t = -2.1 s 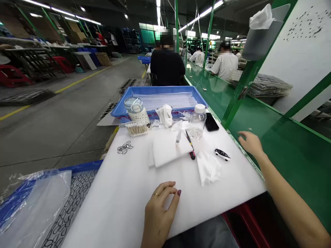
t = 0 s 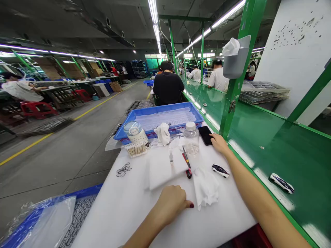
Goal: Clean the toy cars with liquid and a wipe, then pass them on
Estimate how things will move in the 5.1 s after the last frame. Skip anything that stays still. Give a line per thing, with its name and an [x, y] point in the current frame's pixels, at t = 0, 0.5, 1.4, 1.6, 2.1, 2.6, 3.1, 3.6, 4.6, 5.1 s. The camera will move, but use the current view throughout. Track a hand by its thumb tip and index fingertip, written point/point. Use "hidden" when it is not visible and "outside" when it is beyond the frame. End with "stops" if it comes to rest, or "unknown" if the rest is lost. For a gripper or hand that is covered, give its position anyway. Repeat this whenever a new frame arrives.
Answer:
left hand: [191, 202]/[178, 212] [192, 200]/[174, 205] [191, 197]/[180, 210] [191, 197]/[180, 210] [192, 195]/[178, 202] [193, 195]/[179, 202] [192, 195]/[179, 200] [192, 194]/[180, 201] [191, 200]/[179, 202] [191, 200]/[180, 203]
right hand: [213, 138]/[208, 134] [216, 139]/[214, 133] [215, 139]/[211, 133] [214, 140]/[211, 135] [214, 140]/[210, 133] [211, 136]/[209, 129] [210, 131]/[208, 125] [214, 133]/[210, 128] [206, 134]/[202, 132] [208, 130]/[205, 126]

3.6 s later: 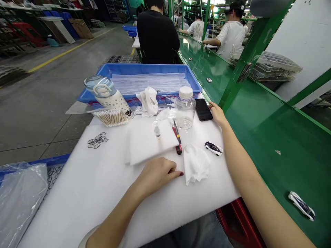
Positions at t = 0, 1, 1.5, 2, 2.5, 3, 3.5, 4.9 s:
right hand: [212, 108]/[208, 102] [203, 108]/[197, 105] [205, 104]/[203, 98] [206, 104]/[203, 97] [208, 108]/[205, 100] [208, 107]/[205, 100] [209, 107]/[205, 100] [199, 112]/[205, 100]

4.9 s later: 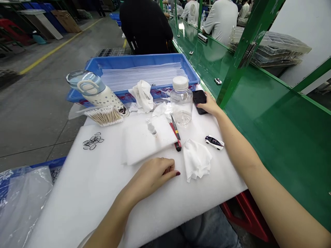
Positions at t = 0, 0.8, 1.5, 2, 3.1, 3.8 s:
right hand: [198, 105]/[204, 92] [204, 103]/[198, 102] [202, 99]/[201, 92] [207, 101]/[206, 92] [208, 100]/[200, 97] [208, 98]/[202, 93]

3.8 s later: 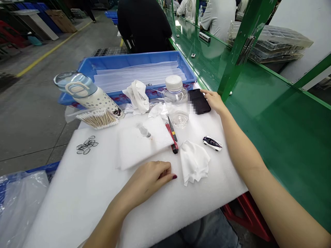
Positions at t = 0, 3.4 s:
left hand: [175, 173]/[162, 180] [167, 172]/[162, 185]
right hand: [206, 97]/[199, 91] [199, 101]/[198, 90]

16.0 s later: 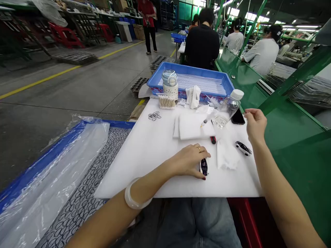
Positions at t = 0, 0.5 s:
right hand: [241, 112]/[240, 111] [200, 122]/[201, 129]

